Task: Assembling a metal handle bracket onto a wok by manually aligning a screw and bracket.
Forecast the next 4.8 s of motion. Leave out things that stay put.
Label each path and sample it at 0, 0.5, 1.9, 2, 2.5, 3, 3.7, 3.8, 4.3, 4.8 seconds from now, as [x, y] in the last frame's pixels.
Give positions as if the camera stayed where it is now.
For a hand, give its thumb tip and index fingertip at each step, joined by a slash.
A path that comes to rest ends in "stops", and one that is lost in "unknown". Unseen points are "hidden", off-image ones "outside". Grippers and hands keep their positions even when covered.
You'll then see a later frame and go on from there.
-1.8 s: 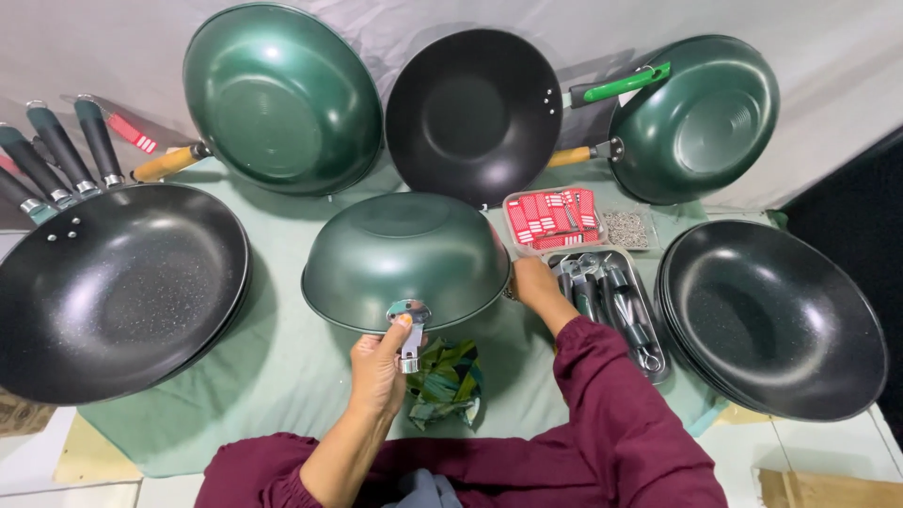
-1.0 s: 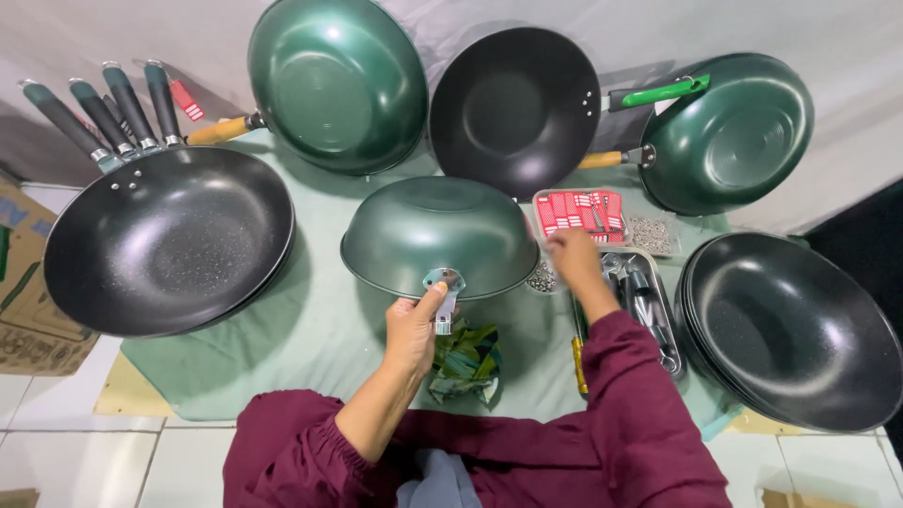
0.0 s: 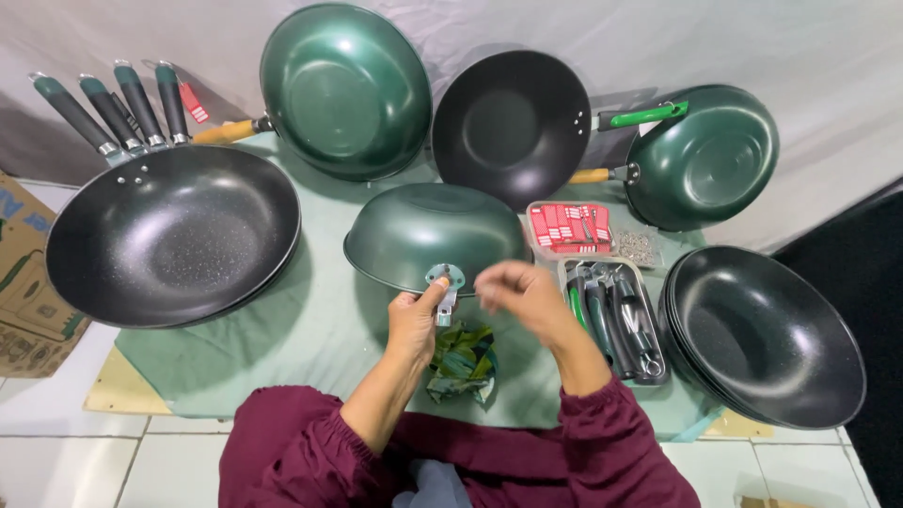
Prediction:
right hand: [484, 288]/[480, 278] [459, 308]/[457, 298] [457, 301]/[463, 284] [457, 301]/[462, 283] [474, 301]/[473, 275] [474, 303]/[474, 283] [596, 229]/[597, 222] [597, 235]/[598, 227] [559, 263]/[556, 261] [545, 268]/[541, 270]

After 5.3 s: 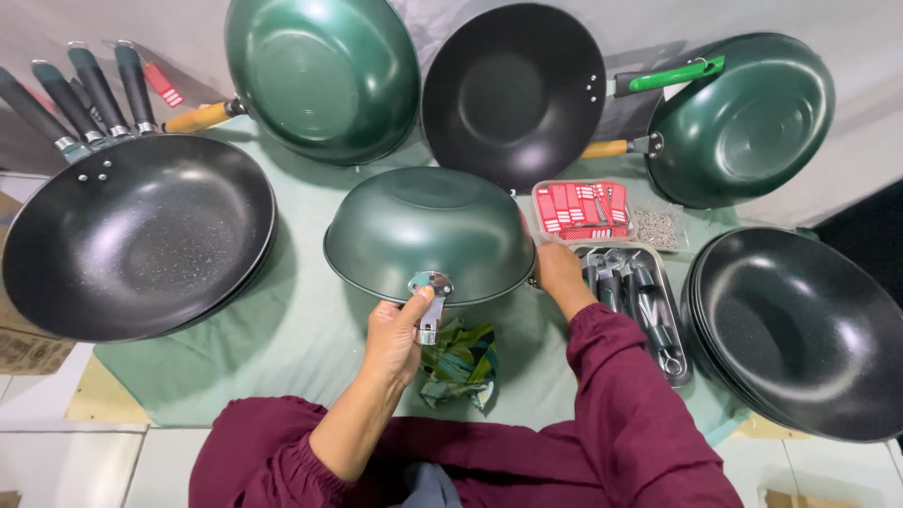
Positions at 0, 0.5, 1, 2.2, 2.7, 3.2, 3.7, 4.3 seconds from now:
right hand: [540, 260]/[544, 259] [536, 267]/[541, 264] [547, 262]/[547, 264] [447, 299]/[440, 297] [446, 300]/[443, 300] [444, 293]/[445, 299] [447, 304]/[459, 296] [445, 295]/[444, 301]

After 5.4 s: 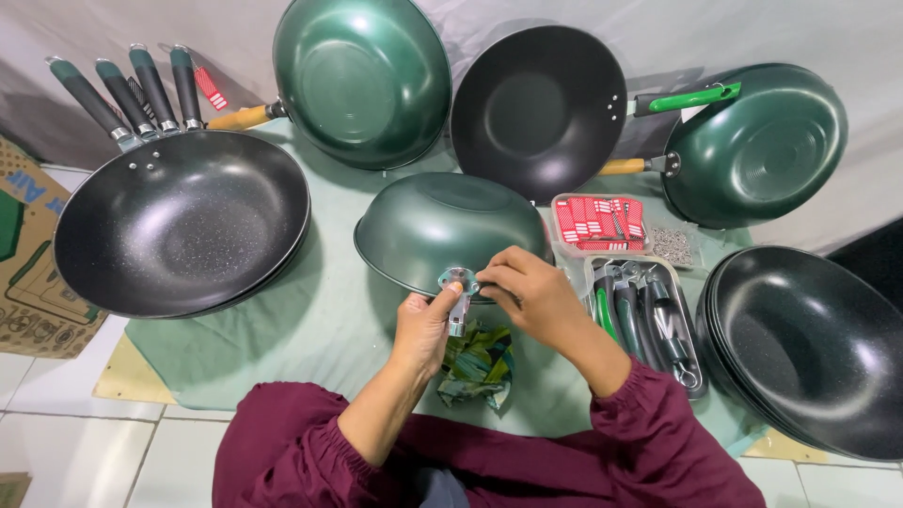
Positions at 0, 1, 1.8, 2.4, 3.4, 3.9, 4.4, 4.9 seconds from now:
right hand: [481, 285]/[482, 281] [470, 283]/[482, 288] [486, 278]/[484, 273] [471, 282]/[479, 287] [478, 291]/[475, 289] [472, 284]/[481, 288] [494, 266]/[503, 267] [480, 283]/[476, 285]

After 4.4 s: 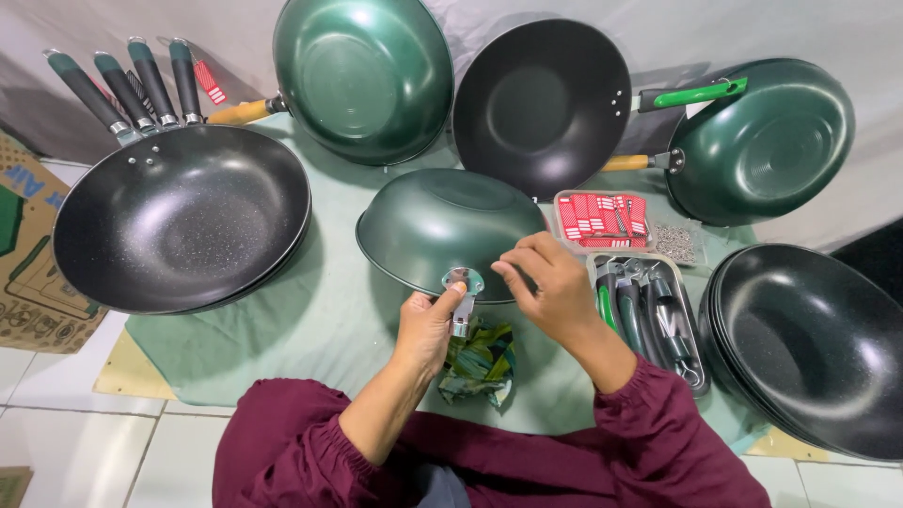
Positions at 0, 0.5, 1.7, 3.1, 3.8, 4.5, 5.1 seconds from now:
right hand: [497, 263]/[506, 264] [483, 281]/[479, 282] [504, 260]/[504, 256] [488, 274]/[493, 276] [484, 280]/[479, 283] [476, 285]/[490, 289] [483, 280]/[482, 278]

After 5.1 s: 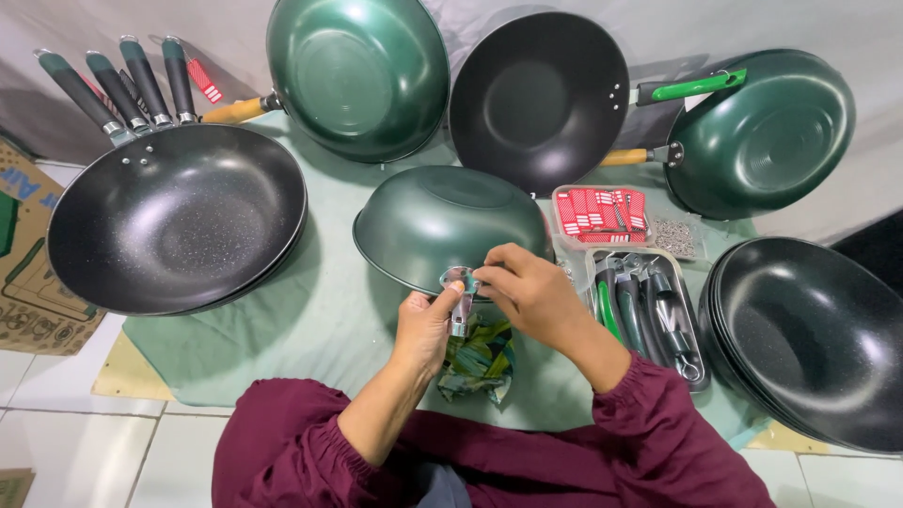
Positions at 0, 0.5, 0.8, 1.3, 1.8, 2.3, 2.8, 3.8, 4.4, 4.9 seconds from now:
right hand: [481, 280]/[480, 277] [474, 280]/[481, 282] [469, 282]/[480, 283] [490, 268]/[499, 273] [472, 281]/[479, 282] [467, 276]/[485, 281] [469, 280]/[487, 284] [472, 277]/[490, 284] [584, 242]/[583, 239] [566, 263]/[564, 262]

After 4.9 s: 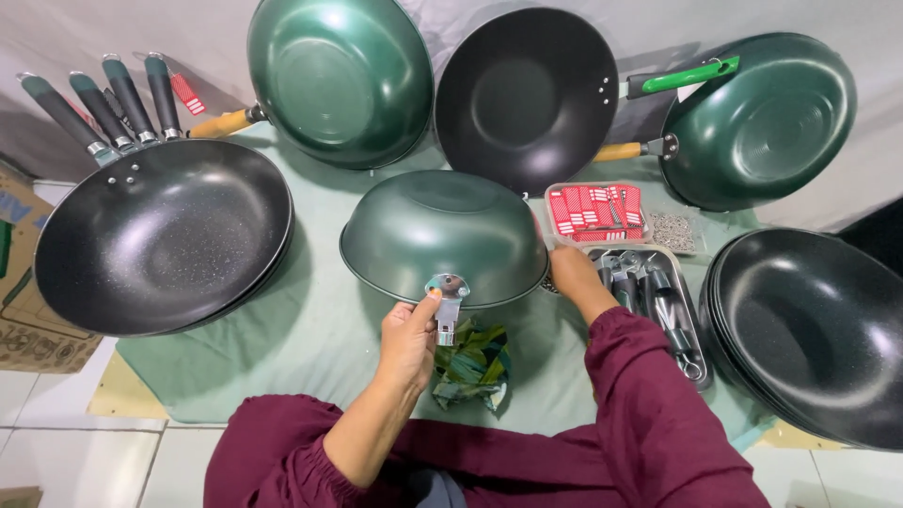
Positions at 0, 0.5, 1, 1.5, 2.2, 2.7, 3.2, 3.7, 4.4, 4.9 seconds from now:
right hand: [557, 265]/[555, 264] [553, 263]/[551, 256] [556, 283]/[547, 273] [474, 340]/[460, 320] [466, 336]/[456, 324] [484, 392]/[477, 381] [492, 402]/[488, 396] [497, 389]/[496, 387] [450, 328]/[458, 334] [462, 326]/[475, 336]

